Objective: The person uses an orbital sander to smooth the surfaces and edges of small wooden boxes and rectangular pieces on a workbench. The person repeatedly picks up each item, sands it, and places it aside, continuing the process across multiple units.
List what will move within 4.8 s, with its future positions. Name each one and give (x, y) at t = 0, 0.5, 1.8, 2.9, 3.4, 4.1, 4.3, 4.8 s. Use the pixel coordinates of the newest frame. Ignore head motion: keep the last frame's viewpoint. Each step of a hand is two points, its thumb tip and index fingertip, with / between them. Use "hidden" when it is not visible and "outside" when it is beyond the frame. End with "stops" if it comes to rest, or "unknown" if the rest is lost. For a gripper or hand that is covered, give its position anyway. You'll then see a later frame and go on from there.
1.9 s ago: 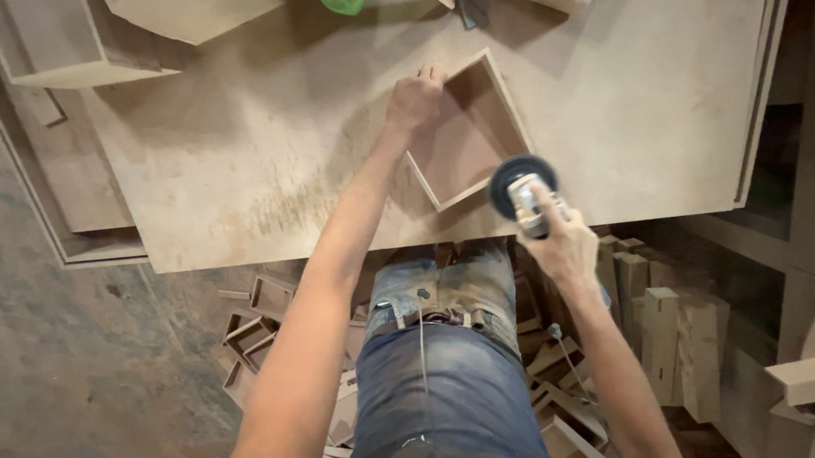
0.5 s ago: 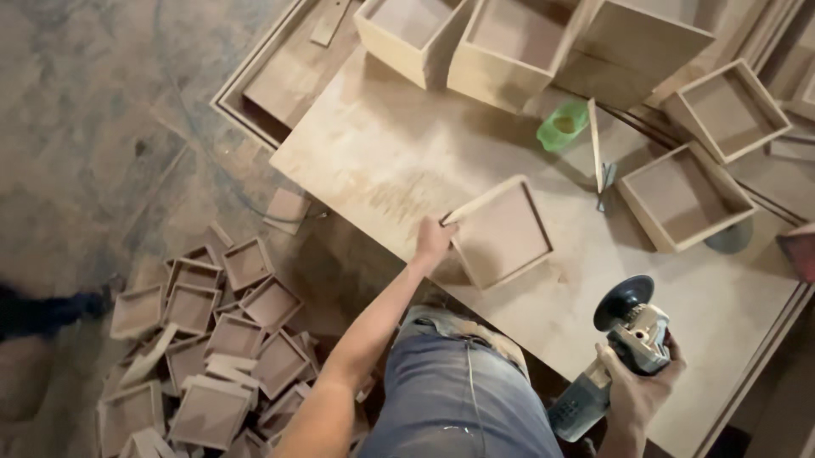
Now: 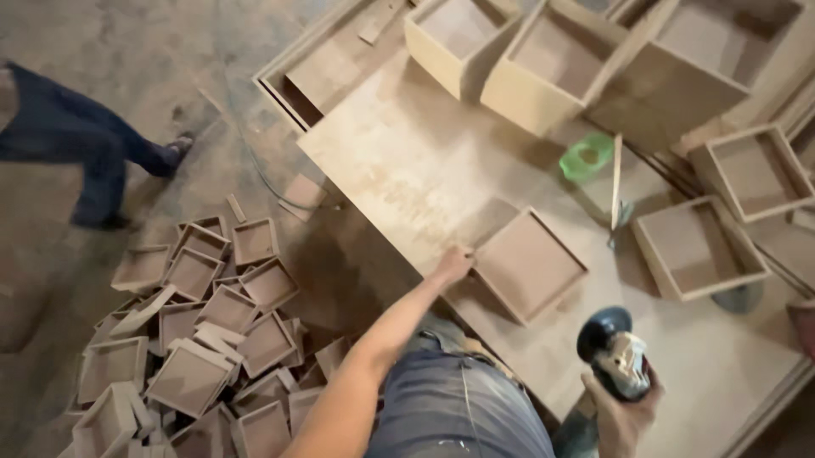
handheld sander with black disc: (616, 356) (629, 383) (610, 361) (609, 360) (611, 361) (601, 359) (600, 359) (594, 358)
shallow square wooden box: (528, 266) (556, 282) (581, 283) (585, 283) (582, 281) stops
left hand: (477, 254)/(477, 253) (501, 275)/(502, 263) (516, 278)/(519, 275) (508, 281)/(522, 273) (511, 277)/(512, 276) stops
right hand: (589, 372)/(641, 363) (594, 391)/(653, 397) (581, 372)/(639, 368) (579, 372)/(638, 367) (579, 374)/(638, 368) (570, 371)/(629, 363) stops

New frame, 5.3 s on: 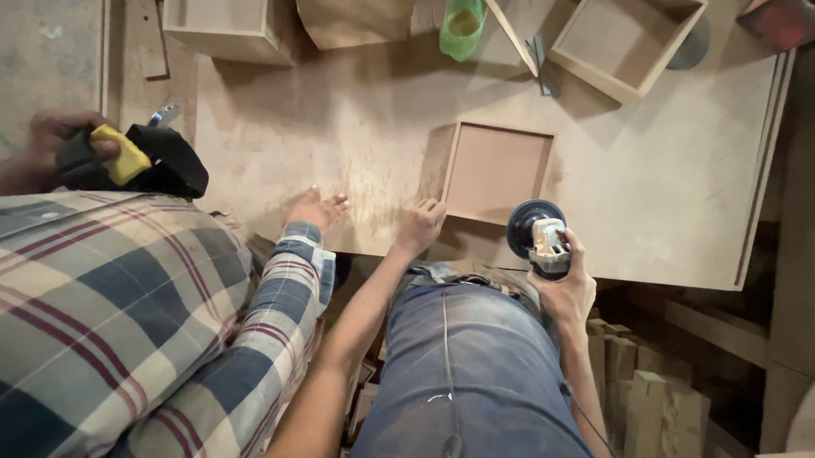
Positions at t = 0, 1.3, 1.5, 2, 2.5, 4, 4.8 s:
handheld sander with black disc: (545, 240) (554, 239) (557, 239) (489, 173) (469, 154) (544, 179) (602, 184)
shallow square wooden box: (498, 176) (489, 176) (491, 192) (493, 194) (494, 192) (525, 202) (519, 205)
left hand: (443, 212)/(441, 213) (443, 195)/(435, 196) (444, 217)/(438, 215) (448, 222)/(440, 227) (451, 224)/(443, 231) (482, 222)/(472, 226) (478, 219)/(468, 225)
right hand: (530, 270)/(569, 228) (536, 267)/(584, 233) (533, 269)/(584, 232) (482, 200)/(500, 153) (463, 181)/(468, 135) (527, 206)/(554, 164) (579, 203)/(619, 169)

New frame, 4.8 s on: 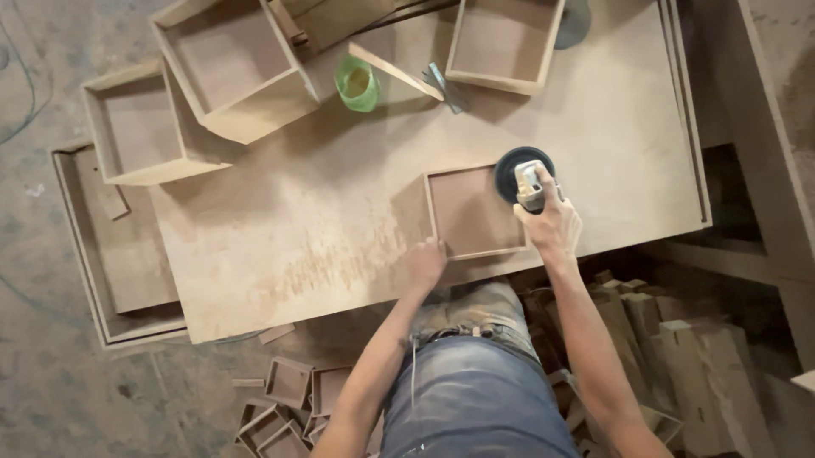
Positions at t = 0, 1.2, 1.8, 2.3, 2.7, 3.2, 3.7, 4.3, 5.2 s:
handheld sander with black disc: (528, 183) (478, 195) (506, 179) (533, 215) (577, 268) (641, 282) (700, 367) (705, 343) (614, 273)
shallow square wooden box: (476, 212) (477, 212) (473, 210) (477, 205) (476, 199) (450, 214) (767, 182) outside hidden
shallow square wooden box: (230, 55) (230, 55) (230, 55) (230, 55) (230, 55) (230, 55) hidden hidden (233, 85)
left hand: (441, 241)/(435, 248) (429, 235)/(423, 240) (424, 234)/(417, 242) (428, 228)/(419, 238) (433, 207)/(418, 201) (397, 218)/(393, 209) (687, 181)/(682, 176) (568, 224)/(566, 227) (256, 134)/(256, 124)
right hand: (515, 208)/(539, 164) (469, 220)/(486, 178) (495, 205)/(515, 162) (518, 237)/(545, 198) (554, 282)/(600, 262) (617, 289)/(666, 286) (679, 361)/(717, 381) (683, 346)/(728, 351) (586, 288)/(637, 277)

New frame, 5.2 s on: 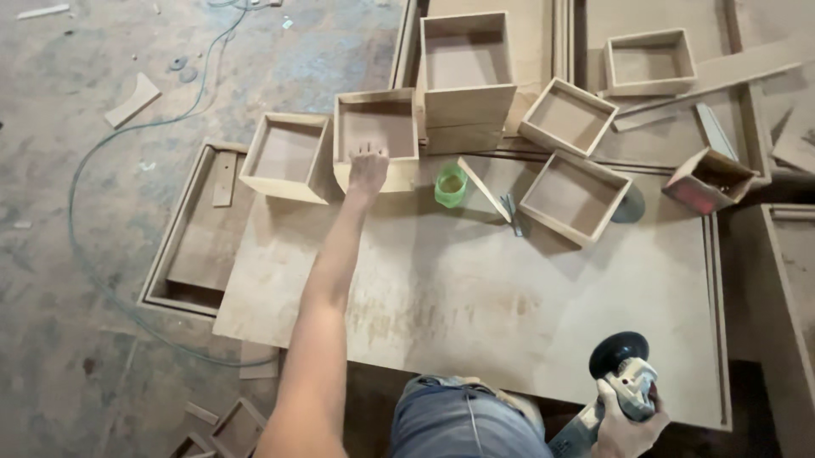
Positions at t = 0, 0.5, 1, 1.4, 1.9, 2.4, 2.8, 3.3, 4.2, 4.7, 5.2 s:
handheld sander with black disc: (628, 379) (610, 383) (623, 382) (595, 341) (493, 288) (535, 273) (496, 288) (492, 279) (513, 300) (493, 279) (579, 280)
shallow square wooden box: (377, 130) (375, 130) (516, 266) (514, 277) (509, 287) (510, 274) (514, 274) (512, 270) (512, 269) (513, 270) (521, 267)
left hand: (380, 162)/(382, 157) (326, 131)/(336, 135) (484, 285)/(480, 269) (483, 296)/(480, 279) (480, 295)/(481, 279) (482, 303)/(477, 283) (481, 299)/(477, 283) (481, 298)/(477, 281) (482, 299)/(475, 284) stops
right hand: (601, 384)/(648, 392) (585, 383)/(632, 391) (596, 381)/(647, 393) (573, 353)/(623, 342) (494, 317)/(502, 269) (524, 297)/(543, 255) (505, 317)/(504, 269) (499, 309)/(500, 263) (519, 332)/(521, 282) (497, 308)/(502, 261) (565, 306)/(591, 266)

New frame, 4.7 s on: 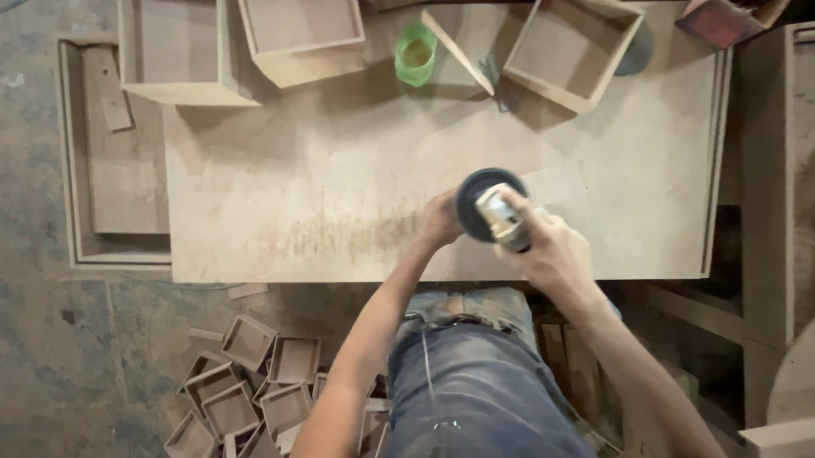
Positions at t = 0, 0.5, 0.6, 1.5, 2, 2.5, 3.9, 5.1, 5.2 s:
handheld sander with black disc: (497, 211) (606, 194) (588, 210) (574, 216) (714, 306) (623, 263) (491, 232) (597, 259) (564, 244)
shallow square wooden box: (522, 193) (520, 195) (521, 196) (514, 203) (492, 213) (494, 209) (473, 203) (486, 210) (480, 205)
left hand: (477, 216)/(471, 194) (484, 219)/(476, 198) (483, 219)/(475, 199) (480, 223)/(472, 204) (492, 229)/(491, 210) (443, 236)/(447, 195) (423, 217)/(430, 204) (436, 231)/(439, 192) (429, 225)/(436, 196)
right hand: (504, 245)/(508, 187) (587, 228)/(623, 173) (573, 240)/(605, 186) (564, 250)/(596, 197) (674, 312)/(754, 300) (593, 287)/(653, 245) (492, 266)/(508, 212) (570, 285)/(626, 240) (542, 278)/(585, 224)

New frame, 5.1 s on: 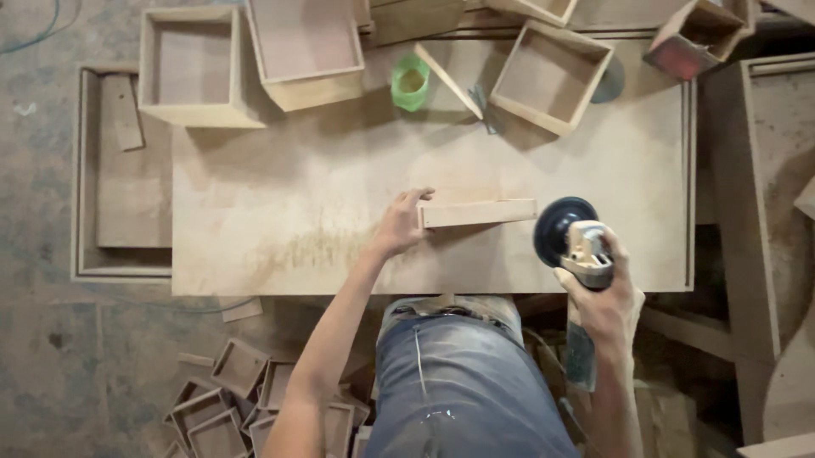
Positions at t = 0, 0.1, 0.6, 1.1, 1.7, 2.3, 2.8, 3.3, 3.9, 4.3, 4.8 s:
handheld sander with black disc: (579, 246) (548, 233) (435, 227) (520, 221) (485, 232) (527, 213) (515, 217) (482, 226) (656, 284) (625, 287) (514, 227)
left hand: (431, 232)/(434, 195) (425, 229)/(431, 200) (425, 220)/(431, 204) (427, 224)/(428, 209) (427, 224)/(428, 209) (433, 221)/(433, 208) (436, 222)/(432, 209) (434, 220)/(430, 208) (437, 220)/(437, 199) (476, 227)/(483, 197) (433, 221)/(433, 193)
right hand: (556, 272)/(604, 227) (529, 266)/(566, 213) (442, 262)/(437, 206) (507, 251)/(528, 197) (485, 264)/(493, 210) (517, 244)/(537, 194) (506, 248)/(530, 199) (478, 257)/(491, 210) (619, 293)/(687, 272) (596, 297)/(658, 277) (505, 259)/(528, 207)

